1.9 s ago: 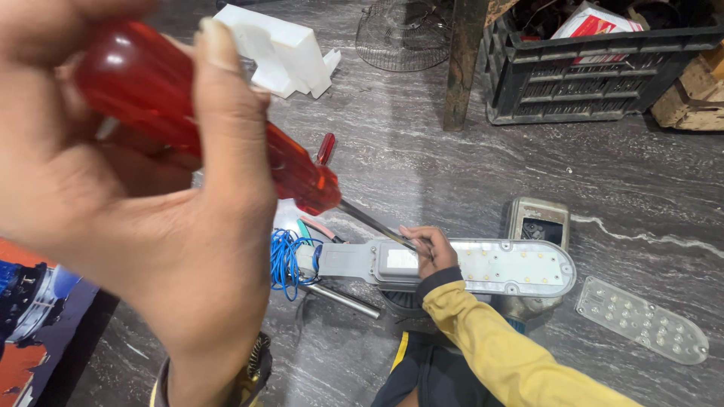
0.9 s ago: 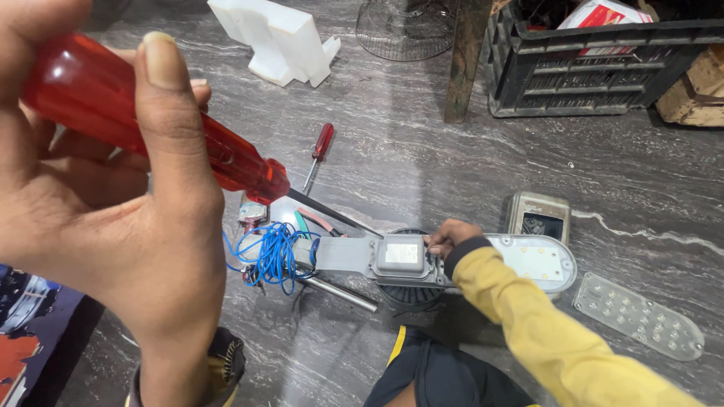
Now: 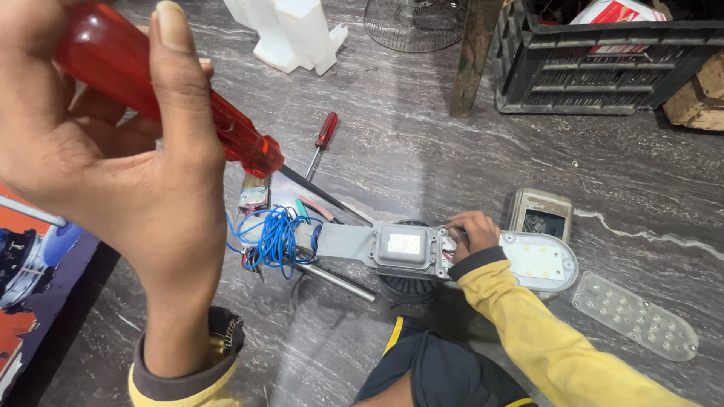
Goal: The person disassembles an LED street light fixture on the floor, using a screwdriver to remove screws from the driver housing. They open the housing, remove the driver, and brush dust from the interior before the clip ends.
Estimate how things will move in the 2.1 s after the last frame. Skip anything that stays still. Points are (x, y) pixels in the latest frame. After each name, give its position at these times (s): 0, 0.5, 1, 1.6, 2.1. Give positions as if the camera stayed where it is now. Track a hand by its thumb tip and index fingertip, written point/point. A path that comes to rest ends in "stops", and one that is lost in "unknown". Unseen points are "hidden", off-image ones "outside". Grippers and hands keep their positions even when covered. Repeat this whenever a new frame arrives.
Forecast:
right hand: (449, 232)/(446, 228) (456, 235)/(444, 227) (437, 237)/(442, 222) (452, 222)/(452, 218) (464, 217)/(456, 218)

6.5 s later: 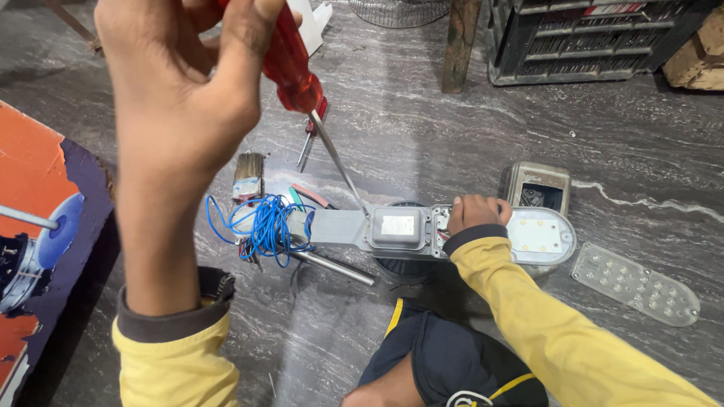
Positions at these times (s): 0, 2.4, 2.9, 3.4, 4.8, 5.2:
large red-handled screwdriver: (302, 95) hidden (334, 89) hidden (290, 101) (293, 87)
right hand: (458, 201)/(459, 208) (468, 191)/(472, 206) (522, 175)/(485, 191) (520, 172)/(485, 187) (510, 177)/(483, 189) (507, 178)/(481, 189)

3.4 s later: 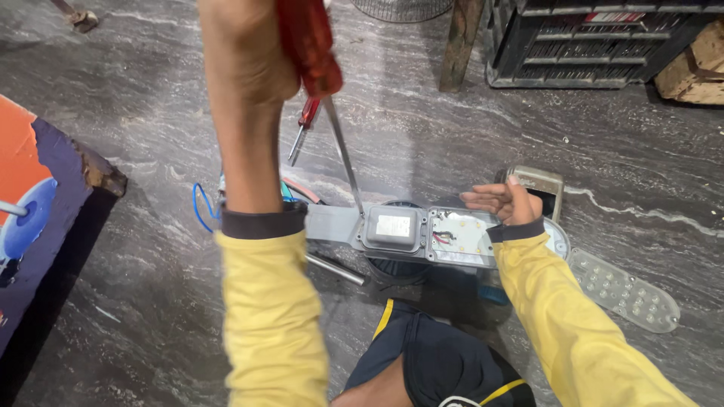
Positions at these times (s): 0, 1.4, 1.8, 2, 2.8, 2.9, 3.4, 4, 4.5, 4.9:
large red-handled screwdriver: hidden (294, 94) (297, 80) (287, 67) (308, 78) (303, 86) (317, 90) (313, 76) (320, 62) (327, 58)
right hand: (515, 176)/(479, 190) (505, 182)/(477, 192) (502, 182)/(475, 192) stops

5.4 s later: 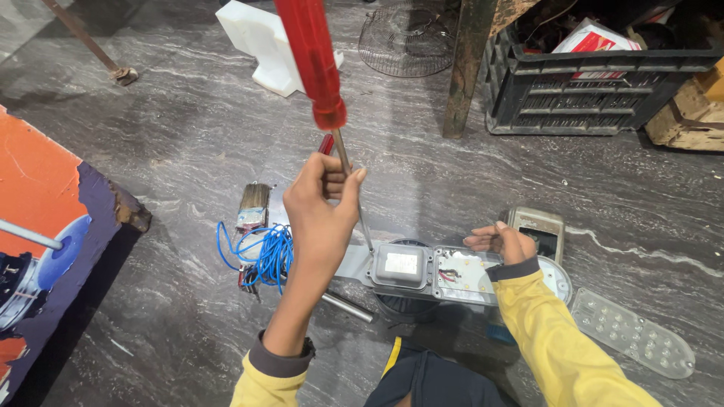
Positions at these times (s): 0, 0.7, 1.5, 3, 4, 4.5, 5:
large red-handled screwdriver: (331, 119) (343, 130) (315, 136) (366, 177) (376, 242) (389, 241) (457, 246)
left hand: (358, 172)/(344, 173) (371, 180)/(351, 187) (369, 178)/(340, 180) (347, 208)/(349, 205) (374, 250)/(363, 252) (393, 247)/(378, 249) (463, 254)/(445, 262)

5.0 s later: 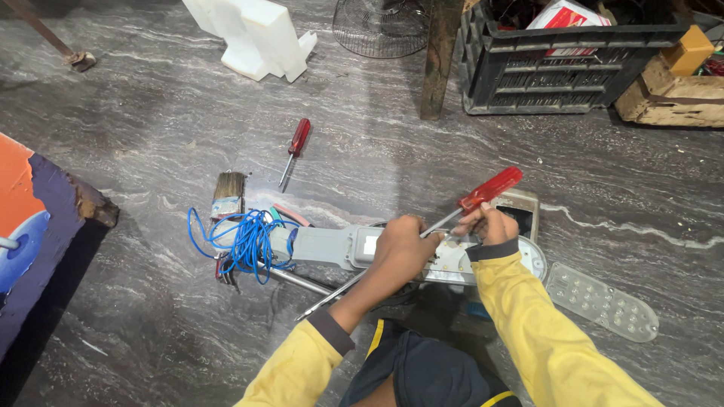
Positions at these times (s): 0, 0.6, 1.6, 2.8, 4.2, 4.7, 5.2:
large red-handled screwdriver: (436, 226) (446, 129) (390, 117) (405, 125) (449, 148) (424, 169) (447, 110)
left hand: (442, 234)/(424, 243) (431, 174)/(416, 201) (389, 154)/(401, 181) (406, 161)/(415, 190) (488, 154)/(432, 62) (506, 68)/outside (528, 50)/outside
right hand: (487, 200)/(464, 214) (475, 207)/(457, 219) (477, 209)/(458, 216) (475, 208)/(456, 215) (472, 206)/(452, 214) (471, 208)/(453, 214) (481, 207)/(458, 206)

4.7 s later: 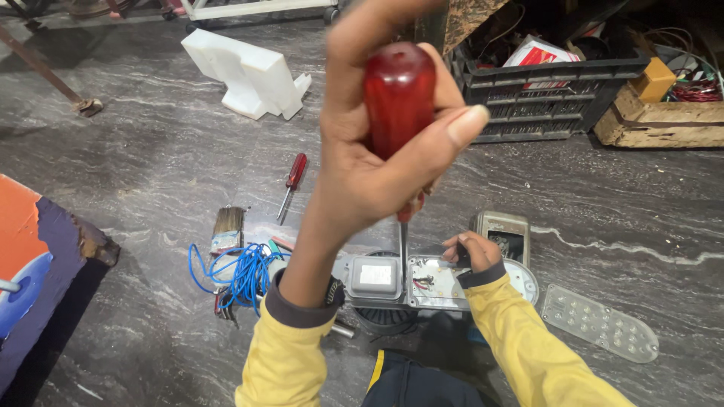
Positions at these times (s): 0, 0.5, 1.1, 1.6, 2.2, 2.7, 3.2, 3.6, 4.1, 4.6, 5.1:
large red-handled screwdriver: (404, 208) (422, 155) (435, 155) (440, 161) (411, 208) (411, 173) (407, 170) (404, 167) (422, 155) (401, 113) (411, 186)
left hand: (468, 120)/(419, 6) (487, 103)/(462, 44) (484, 107)/(464, 86) (471, 117)/(458, 85) (497, 50)/(492, 94) (432, 74)/(415, 54) (465, 61)/(449, 62) (465, 47)/(432, 16) (489, 68)/(438, 6) (432, 85)/(400, 16) (472, 92)/(419, 38)
right hand: (463, 234)/(446, 240) (473, 232)/(451, 232) (461, 236)/(442, 237) (429, 253)/(424, 250) (434, 252)/(423, 246) (435, 253)/(424, 248) (433, 253)/(423, 245) (429, 255)/(419, 243) (410, 281)/(410, 255) (418, 300)/(417, 281) (418, 298)/(416, 285)

